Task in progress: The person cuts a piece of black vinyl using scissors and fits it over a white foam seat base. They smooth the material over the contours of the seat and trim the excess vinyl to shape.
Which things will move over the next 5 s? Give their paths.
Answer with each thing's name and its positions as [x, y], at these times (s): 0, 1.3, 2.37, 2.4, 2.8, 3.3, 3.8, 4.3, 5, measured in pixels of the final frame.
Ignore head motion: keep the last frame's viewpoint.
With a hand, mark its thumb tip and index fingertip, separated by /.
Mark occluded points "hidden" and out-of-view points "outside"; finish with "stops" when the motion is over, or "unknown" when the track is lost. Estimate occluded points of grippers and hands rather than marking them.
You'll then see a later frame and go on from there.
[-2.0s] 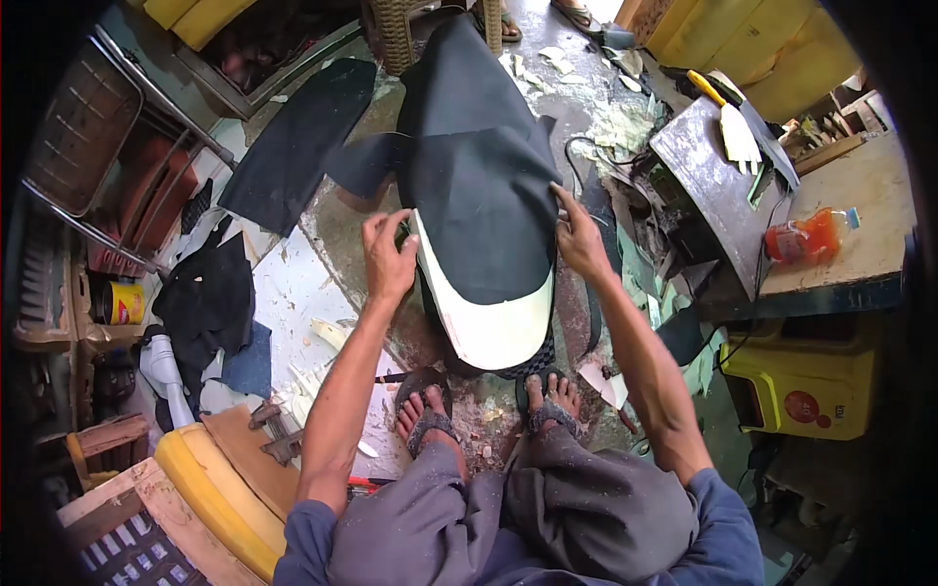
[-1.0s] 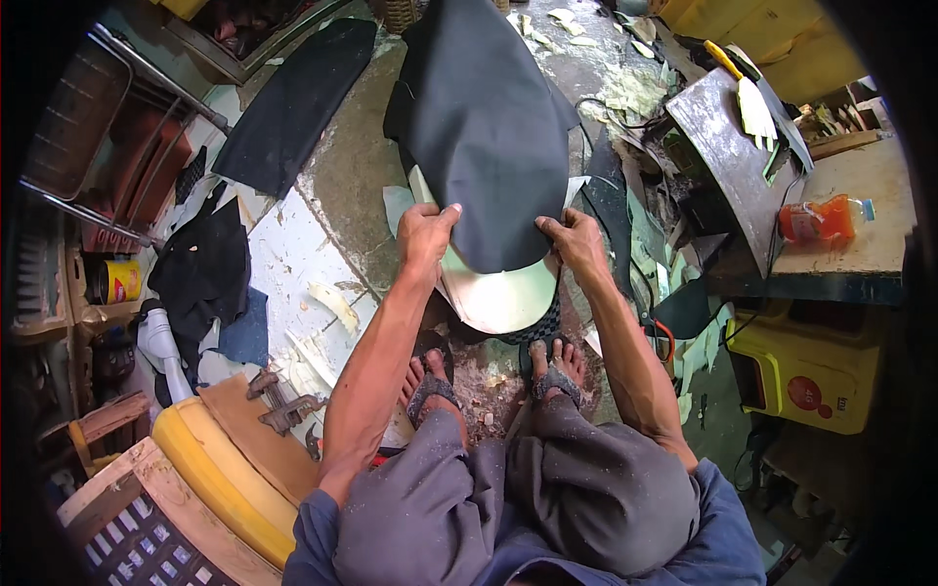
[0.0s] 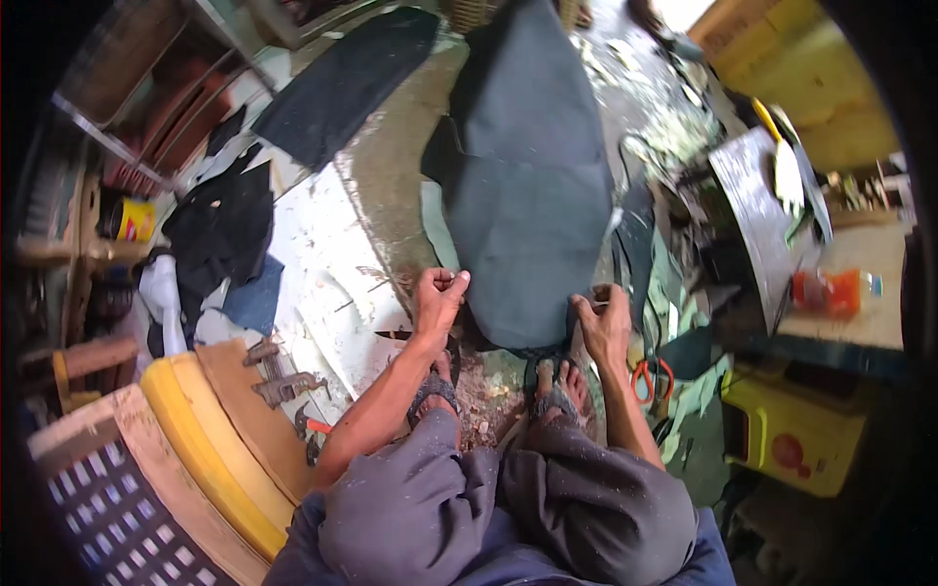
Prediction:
plain black vinyl panel: [525, 246] [521, 238] [529, 239] [530, 239] [530, 241] [532, 243] [542, 217] [774, 137] [764, 157]
checkered black vinyl strip with pale backing: hidden [474, 291] [474, 283] [476, 283] [480, 297] [479, 287] [479, 291] [460, 261] [515, 243]
left hand: [459, 273]/[448, 277] [467, 201]/[461, 187] [442, 186]/[440, 191] [446, 184]/[444, 190] [455, 180]/[447, 185] [467, 196]/[462, 185] [472, 203]/[460, 187] [470, 300]/[450, 283] [561, 279]/[562, 277]
right hand: [573, 297]/[592, 292] [484, 214]/[472, 183] [480, 206]/[467, 168] [480, 206]/[467, 168] unknown

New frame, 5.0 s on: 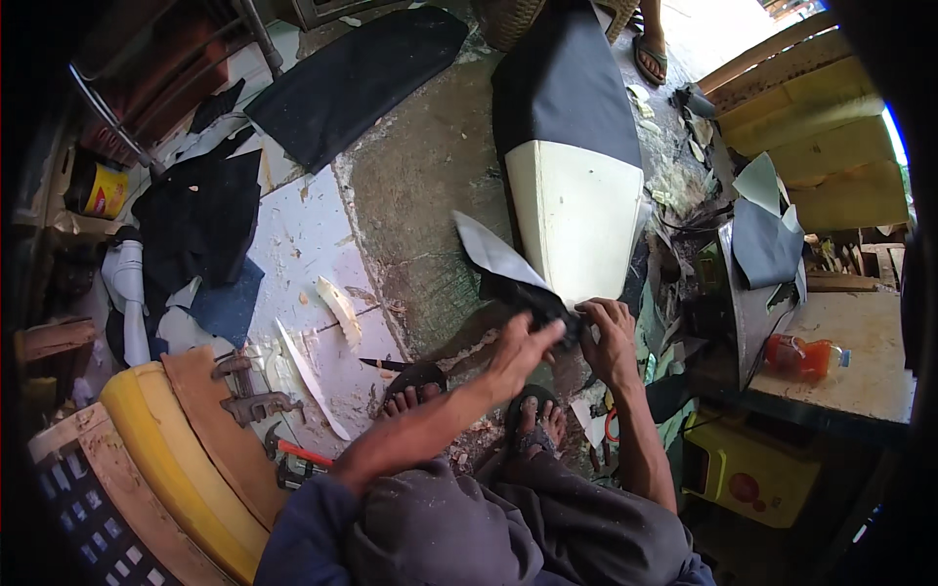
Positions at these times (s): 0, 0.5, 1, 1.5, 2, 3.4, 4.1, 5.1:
motorcycle seat with white foam and black front: [572, 158] [566, 155] [602, 165] stops
checkered black vinyl strip with pale backing: [520, 286] [722, 438] [585, 161] [466, 280] [483, 289] [488, 328] [472, 316] [477, 323]
left hand: [561, 326]/[559, 322] [553, 291]/[549, 286] [436, 242]/[446, 245] [430, 295]/[416, 279] [505, 244]/[483, 229] [461, 313]/[456, 302] [434, 295]/[424, 283] [442, 304]/[430, 296]
right hand: [586, 334]/[584, 307] [789, 400]/[783, 361] [647, 205]/[617, 195] [509, 337]/[513, 342] [512, 332]/[513, 330] [525, 370]/[532, 355] [537, 361]/[543, 357] [543, 371]/[546, 365]

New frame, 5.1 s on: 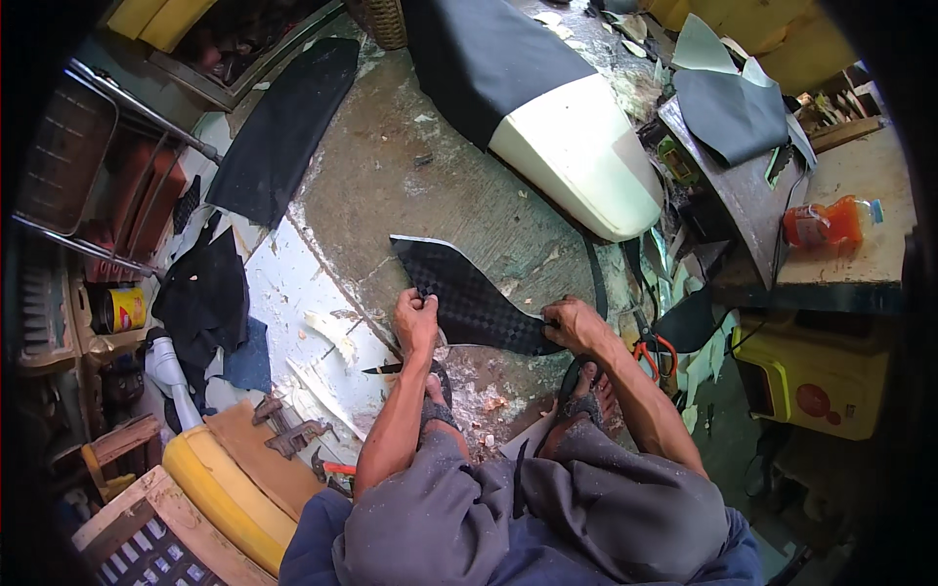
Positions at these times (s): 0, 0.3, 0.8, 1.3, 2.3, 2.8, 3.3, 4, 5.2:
checkered black vinyl strip with pale backing: [469, 303] [470, 302] [468, 301] [467, 302] [480, 308] [488, 313] [491, 312] [467, 309] [465, 304]
orange-handled scissors: [652, 349] [652, 349] [652, 349] [652, 349] [652, 349] [652, 349] [652, 349] [662, 379] [622, 364]
left hand: [432, 296]/[420, 293] [434, 295]/[411, 286] [414, 262]/[399, 260] [407, 254]/[399, 257] unknown
right hand: [549, 332]/[552, 324] [550, 331]/[553, 322] [551, 332]/[553, 322] [550, 333]/[551, 321] [552, 333]/[551, 318] [539, 370]/[541, 334] [582, 351]/[593, 318] [664, 388]/[673, 368] [625, 377]/[637, 361]

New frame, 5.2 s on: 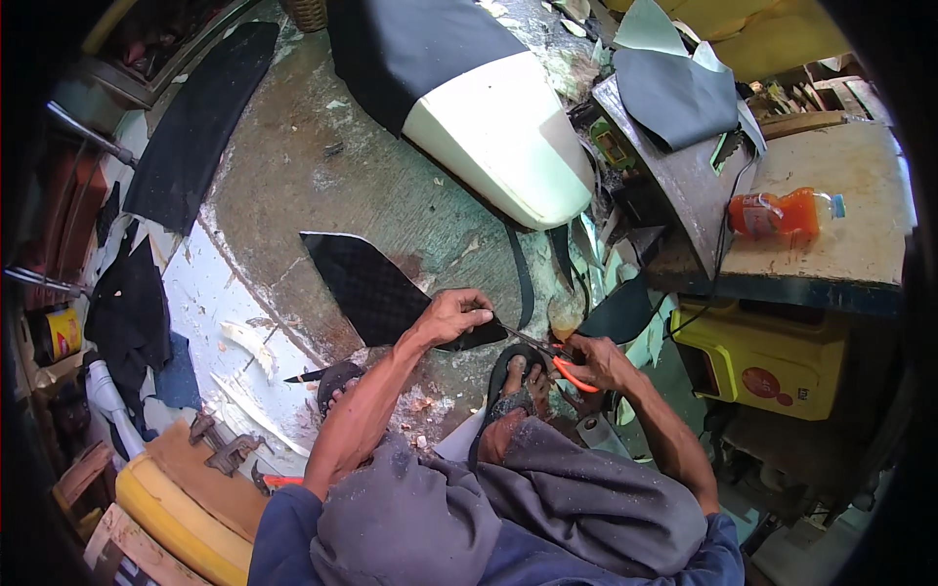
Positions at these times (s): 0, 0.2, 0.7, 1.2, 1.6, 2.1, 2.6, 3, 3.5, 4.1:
checkered black vinyl strip with pale backing: [384, 300] [385, 300] [380, 297] [379, 298] [378, 300] [392, 298] [395, 298] [398, 297] stops
orange-handled scissors: [554, 356] [553, 341] [535, 343] [534, 344] [536, 339] [490, 302] [426, 286] [416, 281] [417, 275] [401, 263]
left hand: [490, 316]/[490, 311] [491, 313]/[490, 300] [488, 316]/[470, 282] [488, 317]/[467, 285] [490, 316]/[473, 289] [412, 289]/[404, 267] [398, 292]/[377, 263] stops
right hand: [559, 369]/[571, 351] [552, 360]/[565, 339] [536, 357]/[549, 335] [536, 358]/[546, 336] [534, 353]/[547, 339] [487, 319]/[507, 301] [422, 299]/[451, 285] [412, 294]/[444, 284] [414, 285]/[443, 271] [404, 274]/[430, 257]

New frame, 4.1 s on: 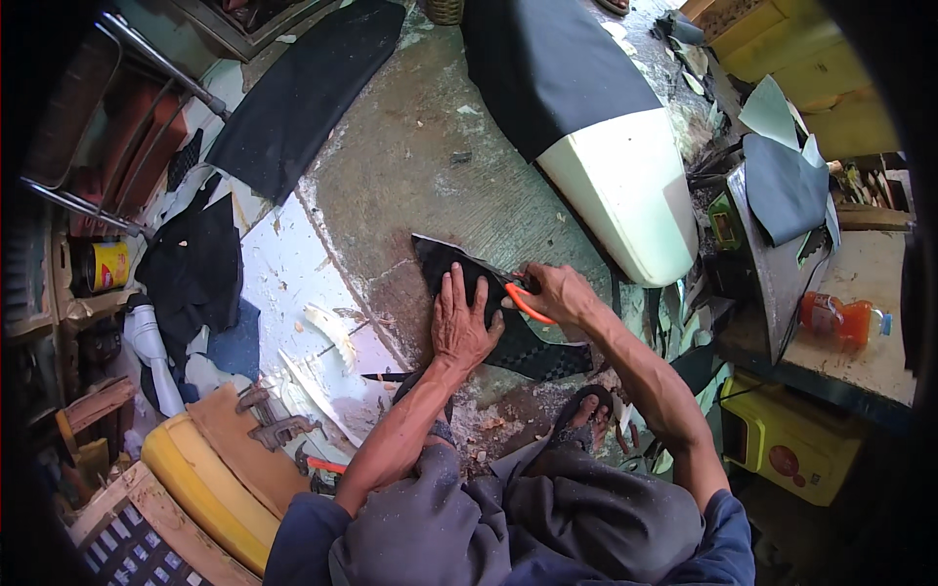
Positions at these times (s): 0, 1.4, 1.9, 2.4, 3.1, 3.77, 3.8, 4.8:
motorcycle seat with white foam and black front: [595, 132] [595, 132] [595, 132] [595, 132] [595, 132] [602, 135] [589, 127] [528, 137]
checkered black vinyl strip with pale backing: [498, 319] [489, 314] [491, 315] [493, 319] [485, 317] [502, 342] [494, 340] [511, 338]
orange-handled scissors: [510, 289] [491, 264] [476, 256] [467, 245] [631, 341] [639, 358] stops
left hand: [497, 316]/[481, 277] [495, 313]/[460, 260] [495, 314]/[459, 260] [494, 313]/[457, 260] [527, 340]/[531, 313] [516, 382]/[509, 370] [504, 384]/[497, 373] [442, 352]/[437, 327]
right hand: [509, 298]/[532, 286] [492, 282]/[512, 258] [481, 267]/[498, 245] [470, 258]/[479, 231] [628, 349]/[643, 342] [663, 262]/[647, 256] [644, 261]/[632, 257] [577, 359]/[582, 342]

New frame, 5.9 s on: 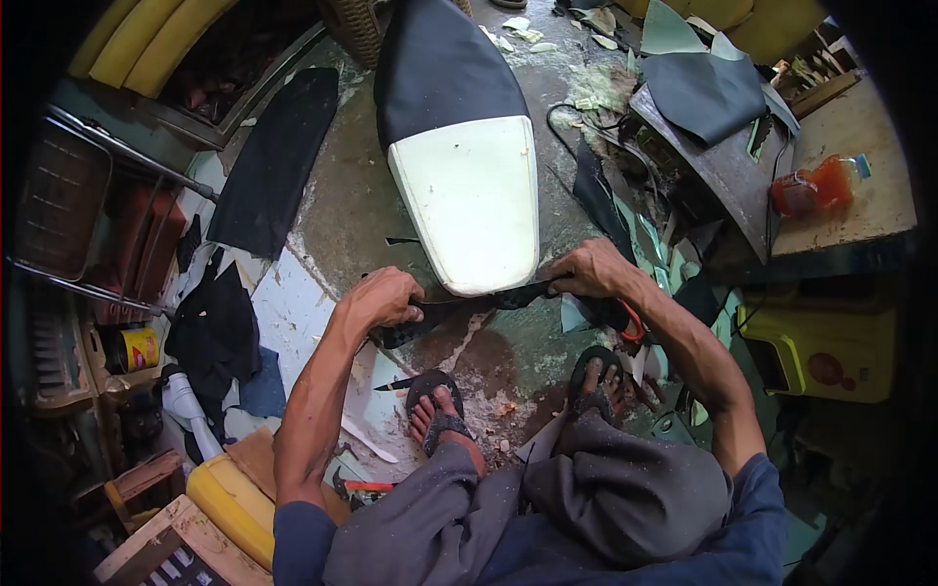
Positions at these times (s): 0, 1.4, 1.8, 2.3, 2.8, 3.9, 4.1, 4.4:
checkered black vinyl strip with pale backing: [481, 306] [510, 288] [513, 295] [518, 289] [518, 291] [515, 293] [522, 290] [515, 295]
left hand: [415, 317]/[417, 300] [364, 217]/[377, 204] [372, 219]/[378, 204] [367, 220]/[373, 203] [364, 222]/[368, 203] [371, 175]/[391, 171] [374, 171]/[397, 169] [349, 183]/[350, 181]
right hand: [557, 290]/[547, 277] [550, 163]/[544, 155] [542, 160]/[534, 150] [545, 161]/[542, 154] [530, 152]/[527, 142] [525, 144]/[523, 141] [531, 140]/[526, 141] [520, 161]/[529, 143]

